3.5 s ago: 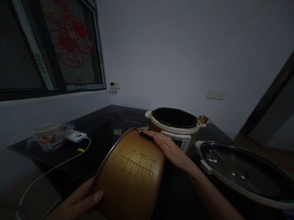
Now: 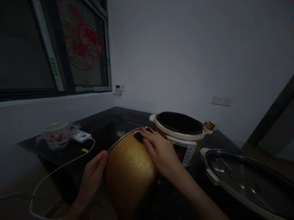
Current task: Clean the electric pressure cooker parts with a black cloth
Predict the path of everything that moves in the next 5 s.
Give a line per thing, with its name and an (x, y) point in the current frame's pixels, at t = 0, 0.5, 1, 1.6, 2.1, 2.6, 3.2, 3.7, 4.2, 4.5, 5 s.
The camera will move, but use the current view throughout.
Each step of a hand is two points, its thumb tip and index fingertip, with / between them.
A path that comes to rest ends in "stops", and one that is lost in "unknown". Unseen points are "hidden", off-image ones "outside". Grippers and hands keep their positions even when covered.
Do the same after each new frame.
gold inner pot: (131, 171) (142, 157) (133, 173) (133, 172) (128, 162) (133, 173) (126, 172) (130, 173) (135, 171) (130, 175) (123, 178)
black cloth with white backing: (141, 136) (122, 150) (153, 134) (182, 142) (145, 164) (168, 151) (144, 146) (145, 137) (167, 150) (160, 147) (137, 135)
left hand: (109, 153)/(108, 165) (109, 156)/(111, 163) (102, 161)/(103, 168) (102, 160)/(103, 160) (104, 161)/(105, 160) (103, 160)/(105, 159) stops
right hand: (144, 140)/(139, 132) (114, 164)/(113, 148) (157, 137)/(151, 132) (183, 150)/(178, 137) (129, 178)/(121, 166) (174, 156)/(169, 152) (136, 159)/(128, 150) (149, 141)/(143, 132) (170, 151)/(162, 147) (164, 149)/(158, 143) (124, 147)/(121, 137)

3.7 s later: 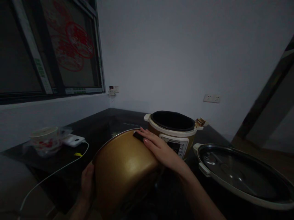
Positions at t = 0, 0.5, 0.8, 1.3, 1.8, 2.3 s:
gold inner pot: (126, 173) (131, 170) (125, 174) (118, 177) (127, 174) (125, 175)
black cloth with white backing: (139, 136) (161, 147) (154, 145) (131, 135) (145, 137) hidden
right hand: (143, 140)/(137, 132) (164, 148)/(156, 145) (158, 146)/(152, 141) (117, 147)/(114, 137) (148, 139)/(143, 132) (158, 152)/(151, 151)

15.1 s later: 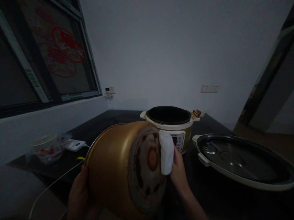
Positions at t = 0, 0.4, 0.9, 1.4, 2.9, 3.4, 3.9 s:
gold inner pot: (126, 168) (107, 149) (116, 142) (117, 144) (116, 146) (118, 143) (119, 146)
black cloth with white backing: (166, 153) (168, 166) (144, 188) (125, 190) (123, 186) (165, 174) (198, 179)
left hand: (92, 163)/(98, 161) (87, 155)/(80, 153) (117, 150)/(117, 147) (121, 160)/(118, 160) (123, 162)/(121, 160) (123, 158)/(122, 156) (135, 166)/(141, 156)
right hand: (163, 152)/(163, 139) (173, 158)/(169, 148) (147, 176)/(141, 168) (133, 181)/(127, 180) (130, 178)/(127, 178) (172, 164)/(169, 157) (208, 177)/(204, 165)

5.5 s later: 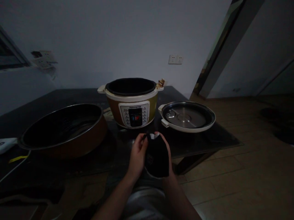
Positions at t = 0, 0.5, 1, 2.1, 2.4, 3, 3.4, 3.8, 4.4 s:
black cloth with white backing: (157, 156) (153, 153) (158, 163) (145, 150) (144, 154) (144, 148) (144, 146) (137, 143) (127, 143)
pressure cooker lid: (188, 117) (188, 117) (188, 117) (184, 116) (185, 118) (188, 123) (186, 130) (178, 136) (173, 141)
left hand: (148, 137)/(148, 138) (139, 141)/(149, 143) (151, 146)/(150, 145) (134, 148)/(131, 142) (138, 146)/(137, 144) (140, 148)/(140, 142) (142, 148)/(142, 142) (136, 144)/(135, 135) (132, 146)/(128, 138)
right hand: (156, 139)/(156, 135) (170, 134)/(172, 132) (154, 138)/(152, 134) (210, 119)/(206, 118) unknown

